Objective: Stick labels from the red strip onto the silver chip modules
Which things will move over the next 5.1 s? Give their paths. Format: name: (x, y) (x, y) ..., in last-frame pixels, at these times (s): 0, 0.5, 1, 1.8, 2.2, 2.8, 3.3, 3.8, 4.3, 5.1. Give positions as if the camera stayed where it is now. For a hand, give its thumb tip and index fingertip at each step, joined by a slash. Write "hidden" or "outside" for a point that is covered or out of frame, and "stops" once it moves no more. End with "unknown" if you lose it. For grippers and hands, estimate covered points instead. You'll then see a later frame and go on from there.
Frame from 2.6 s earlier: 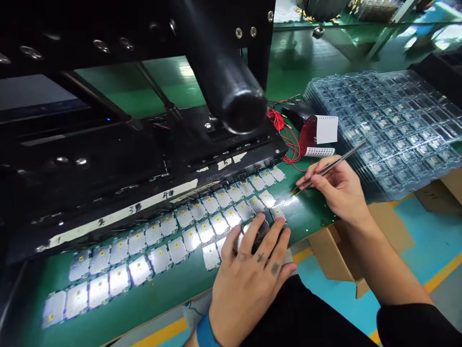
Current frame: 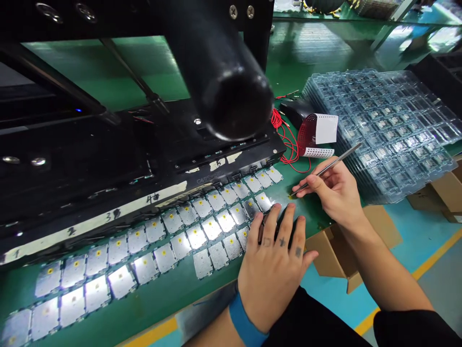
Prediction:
metal tweezers: (328, 168) (327, 168) (325, 167) (324, 166) (325, 168) (324, 166) (325, 164) (325, 167) (327, 167) (301, 197)
left hand: (315, 249)/(303, 218) (314, 248)/(304, 217) (313, 247)/(305, 216) (314, 247)/(305, 216) (314, 248)/(305, 216) (313, 247)/(305, 216) (315, 245)/(306, 215) (314, 246)/(306, 215) (315, 246)/(306, 215) (256, 319)/(272, 294)
right hand: (304, 175)/(315, 176) (307, 174)/(317, 173) (303, 175)/(312, 172) (303, 173)/(313, 171) (302, 176)/(312, 174) (302, 173)/(313, 171) (303, 171)/(314, 169) (301, 175)/(312, 172) (305, 172)/(316, 170) (271, 205)/(288, 203)

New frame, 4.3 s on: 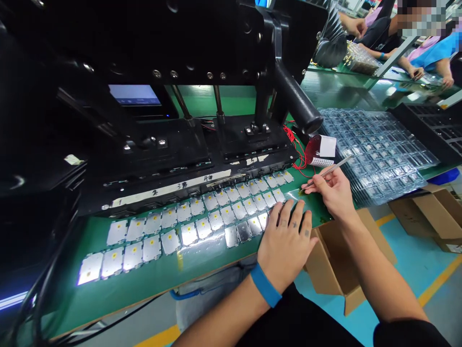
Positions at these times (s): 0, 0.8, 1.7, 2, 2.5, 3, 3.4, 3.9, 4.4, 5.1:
metal tweezers: (328, 173) (313, 184) (270, 196) (270, 196) (269, 196) (269, 198) (270, 198) (290, 215) (328, 172) (327, 175)
small yellow label: (302, 192) hidden hidden hidden (241, 226) (241, 226) (241, 225) hidden hidden hidden
left hand: (317, 238)/(310, 212) (279, 267)/(289, 255) (249, 256)/(249, 238) (249, 255)/(249, 238) (248, 256)/(249, 238) (249, 255)/(248, 237) (248, 256)/(248, 237) (237, 262)/(247, 243) (321, 254)/(317, 225) (321, 253)/(312, 220)
right hand: (312, 174)/(319, 176) (293, 188)/(302, 191) (249, 207)/(259, 207) (247, 207)/(258, 207) (248, 208)/(257, 207) (247, 210)/(256, 209) (246, 213)/(254, 210) (260, 228)/(264, 218) (314, 176)/(316, 178) (308, 182)/(314, 182)

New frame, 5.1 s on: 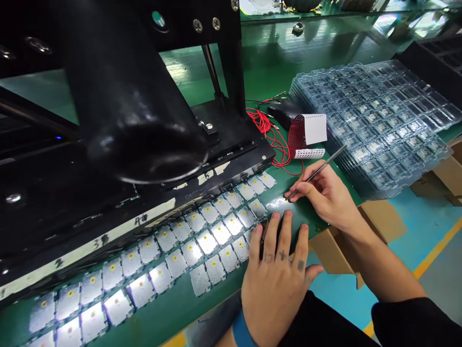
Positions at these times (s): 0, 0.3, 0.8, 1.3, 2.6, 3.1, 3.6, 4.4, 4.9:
metal tweezers: (318, 171) (318, 172) (319, 172) (319, 171) (321, 173) (321, 171) (320, 171) (228, 237) (226, 237)
small yellow label: (286, 202) (286, 202) (286, 202) (286, 202) (286, 202) (285, 204) (284, 204) (182, 287) (183, 285)
left hand: (322, 265)/(306, 227) (321, 264)/(306, 225) (323, 264)/(306, 226) (322, 263)/(306, 226) (321, 261)/(306, 225) (321, 261)/(307, 225) (324, 262)/(311, 225) (207, 304)/(212, 284) (204, 303)/(212, 283)
right hand: (294, 184)/(302, 181) (295, 185)/(304, 181) (295, 184)/(304, 181) (296, 183)/(305, 182) (296, 184)/(304, 183) (298, 181)/(307, 181) (303, 180)/(313, 177) (201, 258)/(212, 249) (200, 254)/(215, 246)

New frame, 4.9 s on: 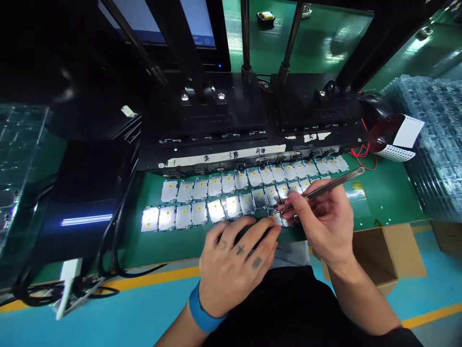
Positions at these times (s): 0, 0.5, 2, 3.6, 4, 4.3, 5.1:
metal tweezers: (320, 191) (319, 192) (317, 189) hidden (415, 182) (393, 181) (369, 174)
left hand: (272, 237)/(281, 226) (272, 237)/(280, 226) (272, 237)/(280, 225) (271, 237)/(279, 223) (273, 231)/(273, 214) (268, 230)/(271, 215) (264, 224)/(273, 212)

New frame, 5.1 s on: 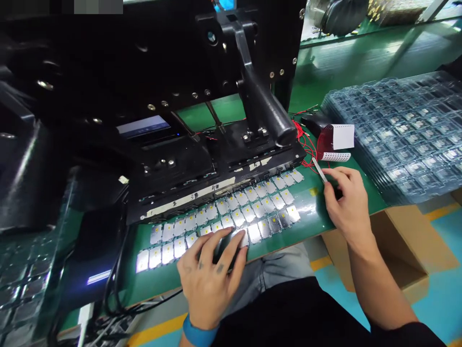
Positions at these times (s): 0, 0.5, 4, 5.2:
metal tweezers: (323, 177) (322, 187) stops
black press lever handle: (270, 108) (270, 108) hidden outside
left hand: (240, 245)/(243, 233) (247, 254)/(248, 237) unknown
right hand: (328, 185)/(322, 172) (305, 225)/(292, 219) (259, 152)/(243, 146) (258, 4)/outside

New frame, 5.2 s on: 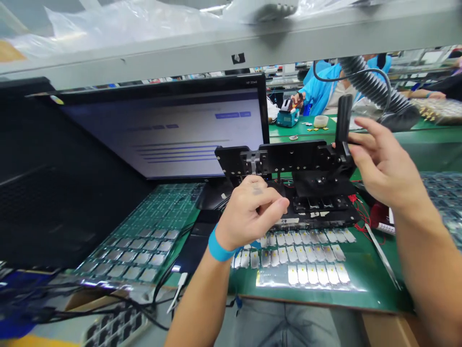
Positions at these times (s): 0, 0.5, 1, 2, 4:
left hand: (285, 198)/(283, 217) (284, 237)/(292, 218) (328, 203)/(321, 202) (115, 232)/(113, 230) (276, 328)/(300, 303)
right hand: (349, 150)/(349, 120) (345, 212)/(341, 216) (330, 201)/(332, 197) (226, 271)/(219, 277) (350, 292)/(334, 277)

